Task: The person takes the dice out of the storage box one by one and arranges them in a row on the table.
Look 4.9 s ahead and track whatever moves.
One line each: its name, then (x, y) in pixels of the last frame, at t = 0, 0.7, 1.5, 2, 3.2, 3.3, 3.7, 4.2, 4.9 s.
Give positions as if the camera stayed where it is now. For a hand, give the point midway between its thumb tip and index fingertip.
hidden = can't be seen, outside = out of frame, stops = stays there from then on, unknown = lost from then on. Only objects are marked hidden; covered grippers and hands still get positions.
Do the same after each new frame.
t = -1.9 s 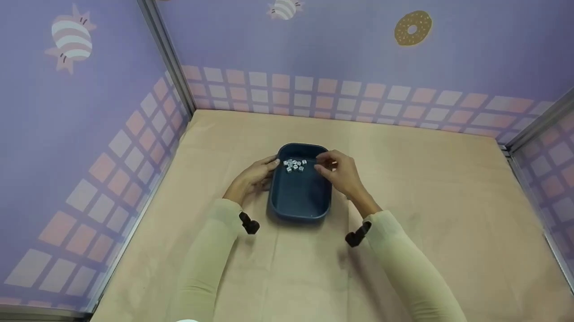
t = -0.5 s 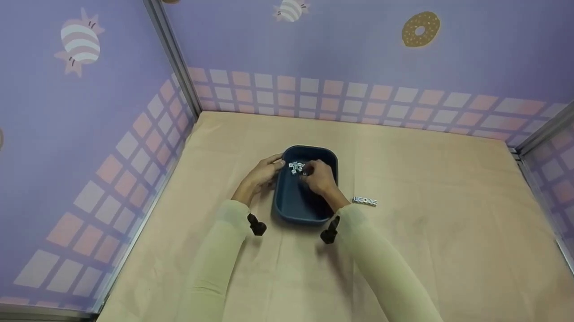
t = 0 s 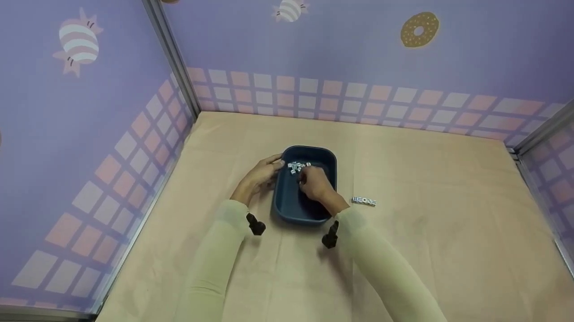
small white die: hidden (343, 174) (380, 199) (378, 203) stops
right hand: (296, 178) (337, 171) (378, 196) (373, 200) (371, 201) (370, 201) (369, 196) (327, 172) (290, 162)

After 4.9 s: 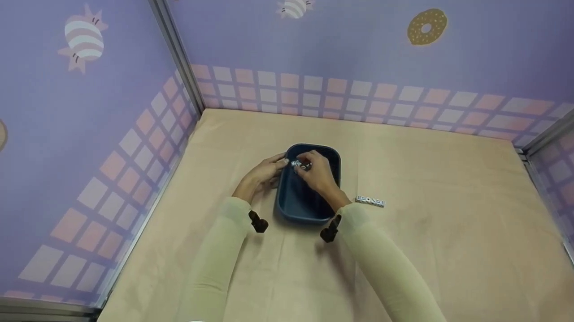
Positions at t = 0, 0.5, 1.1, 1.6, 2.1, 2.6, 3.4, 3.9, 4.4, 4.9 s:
small white die: hidden hidden hidden (298, 179) (298, 182) (345, 186) (388, 203) stops
right hand: (293, 160) (292, 166) (293, 173) (295, 176) (296, 179) (340, 184) (384, 200) stops

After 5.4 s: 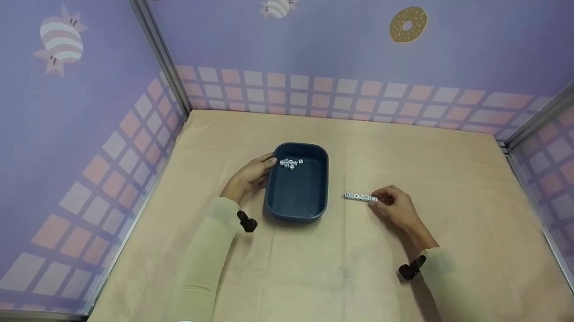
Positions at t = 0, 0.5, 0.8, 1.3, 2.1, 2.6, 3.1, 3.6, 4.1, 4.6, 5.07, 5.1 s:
small white die: (291, 166) (291, 166) (291, 166) (291, 166) (291, 166) (291, 166) (291, 166) (290, 168) (290, 177) (290, 185) (324, 184) (328, 184)
right hand: (368, 196) (369, 197) (368, 196) (364, 189) (298, 154) (285, 161) (287, 166) (287, 167) (287, 173) (286, 181) (319, 181) (324, 181)

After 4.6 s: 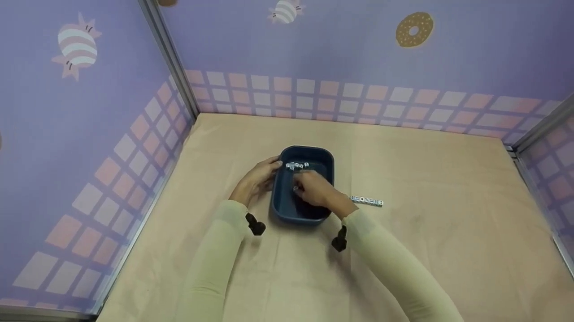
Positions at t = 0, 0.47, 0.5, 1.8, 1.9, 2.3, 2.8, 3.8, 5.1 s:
small white die: (296, 188) (330, 187) (334, 187) (386, 204) (386, 204) (386, 203) (386, 204) hidden (385, 204)
right hand: (293, 184) (326, 184) (330, 184) (381, 202) (380, 201) (379, 201) (378, 201) (344, 173) (288, 166)

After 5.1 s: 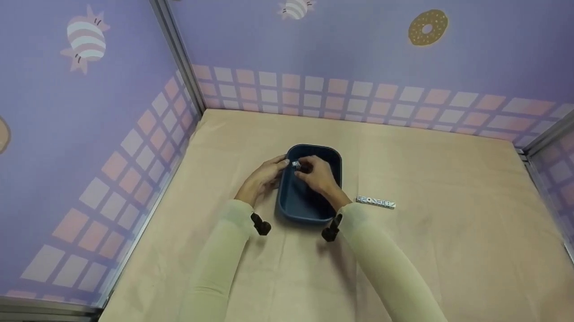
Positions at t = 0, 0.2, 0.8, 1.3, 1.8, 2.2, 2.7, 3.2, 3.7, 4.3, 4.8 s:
small white die: hidden hidden hidden (299, 181) (298, 182) (305, 182) (356, 182) (397, 197) (398, 207) stops
right hand: (294, 164) (293, 166) (293, 167) (295, 177) (295, 178) (302, 178) (351, 180) (392, 193) (395, 204) (391, 203) (390, 202)

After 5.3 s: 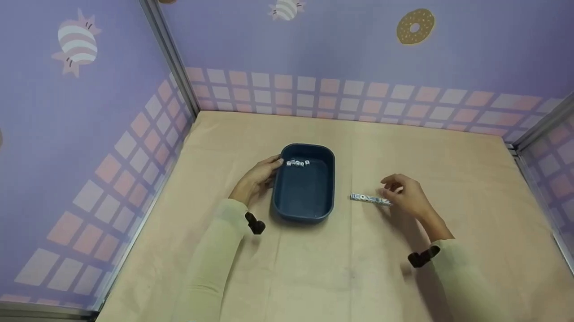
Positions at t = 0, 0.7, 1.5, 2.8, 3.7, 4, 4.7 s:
small white die: (307, 162) (307, 162) hidden hidden (342, 163) (369, 177) (397, 202)
right hand: (377, 183) (316, 158) (301, 154) (302, 165) (336, 162) (365, 175) (393, 199)

